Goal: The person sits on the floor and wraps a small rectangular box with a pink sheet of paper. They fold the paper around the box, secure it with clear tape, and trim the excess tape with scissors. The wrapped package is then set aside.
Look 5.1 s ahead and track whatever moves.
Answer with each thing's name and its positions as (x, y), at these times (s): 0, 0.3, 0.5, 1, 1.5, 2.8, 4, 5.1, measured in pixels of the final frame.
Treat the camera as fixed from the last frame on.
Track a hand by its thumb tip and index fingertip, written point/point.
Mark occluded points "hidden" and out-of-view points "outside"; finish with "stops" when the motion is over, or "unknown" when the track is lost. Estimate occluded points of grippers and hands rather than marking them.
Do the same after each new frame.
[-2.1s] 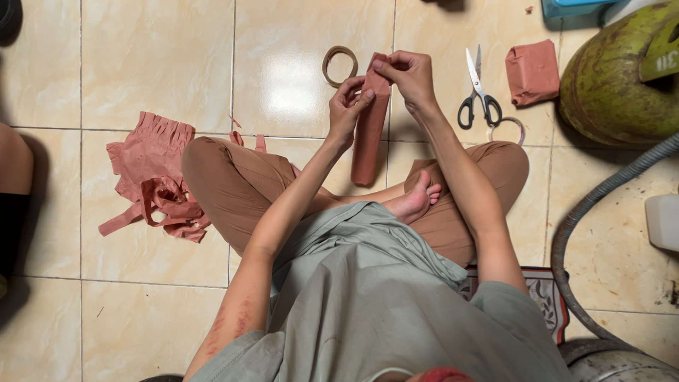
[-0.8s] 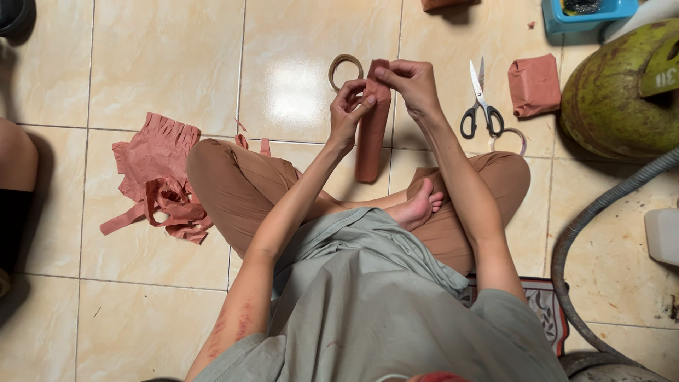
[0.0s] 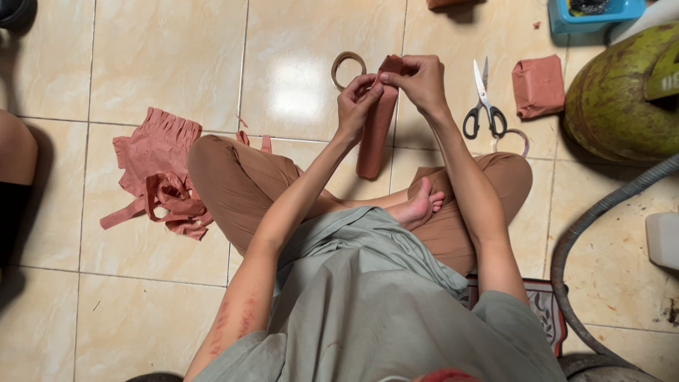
long box wrapped in pink paper: (379, 119) (377, 126) (372, 120) (362, 102) (399, 97) (382, 108) (385, 110) (386, 116)
left hand: (378, 86)/(379, 76) (377, 88)/(377, 83) (365, 83)/(366, 81) (323, 73)/(335, 72) (341, 96)/(350, 95) (367, 100)/(377, 90) (381, 112)/(382, 90) (379, 120)/(379, 110)
right hand: (384, 74)/(388, 70) (387, 75)/(386, 75) (387, 90)/(388, 87) (390, 147)/(394, 130) (447, 98)/(451, 78) (393, 109)/(395, 111) (395, 113)/(393, 105) (395, 106)/(394, 103)

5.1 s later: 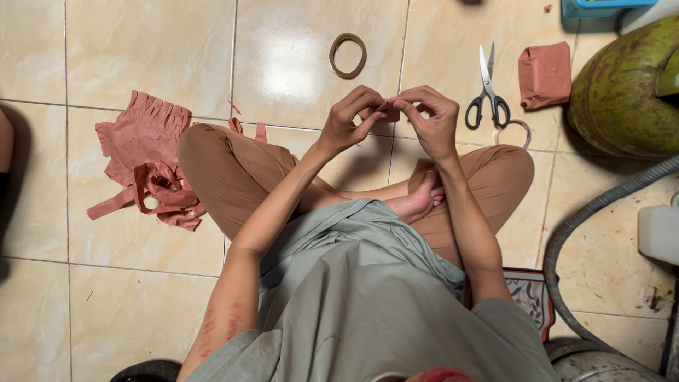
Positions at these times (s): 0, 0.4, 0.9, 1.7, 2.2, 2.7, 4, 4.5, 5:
long box wrapped in pink paper: (387, 110) (388, 110) (387, 112) (382, 113) (375, 108) (373, 110) (376, 90) (366, 115) (356, 107)
left hand: (380, 114)/(380, 104) (384, 118)/(381, 104) (379, 116)/(377, 101) (371, 115)/(373, 109) (377, 106)/(371, 102) (366, 101)/(354, 98) (381, 106)/(381, 65) (361, 75)/(383, 82) (337, 78)/(355, 81)
right hand: (397, 100)/(396, 97) (402, 92)/(400, 93) (390, 121)/(387, 103) (389, 121)/(390, 112) (386, 97)/(387, 100) (379, 95)/(385, 98) (376, 96)/(384, 74) (372, 66)/(380, 92) (387, 130)/(377, 111)

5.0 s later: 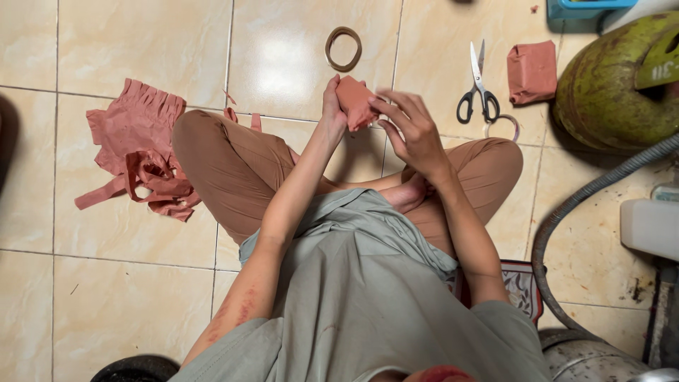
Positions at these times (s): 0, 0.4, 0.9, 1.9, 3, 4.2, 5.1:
long box wrapped in pink paper: (355, 102) (360, 105) (363, 108) (362, 103) (359, 105) (361, 109) (364, 115)
left hand: (337, 74)/(354, 79) (329, 75)/(346, 81) (333, 76)/(358, 90) (319, 73)/(336, 74) (327, 64)/(340, 69) (353, 70)/(343, 69) (360, 77)/(353, 73)
right hand: (386, 123)/(377, 102) (390, 117)/(390, 106) (386, 104)/(383, 95) (377, 124)/(379, 119) (383, 143)/(381, 104) (380, 144)/(379, 112) (377, 145)/(365, 110)

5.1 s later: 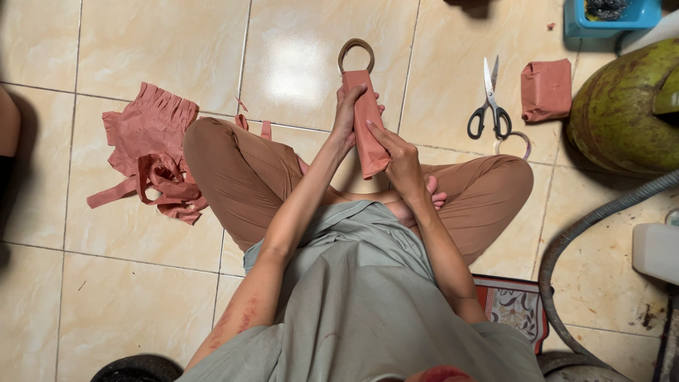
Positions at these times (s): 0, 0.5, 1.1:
long box wrapped in pink paper: (366, 123) (365, 122) (358, 104)
left hand: (362, 85)/(355, 81) (361, 85)/(353, 81) (368, 79)/(349, 50)
right hand: (379, 153)/(368, 119) (382, 152)/(366, 121) (364, 158)/(362, 126)

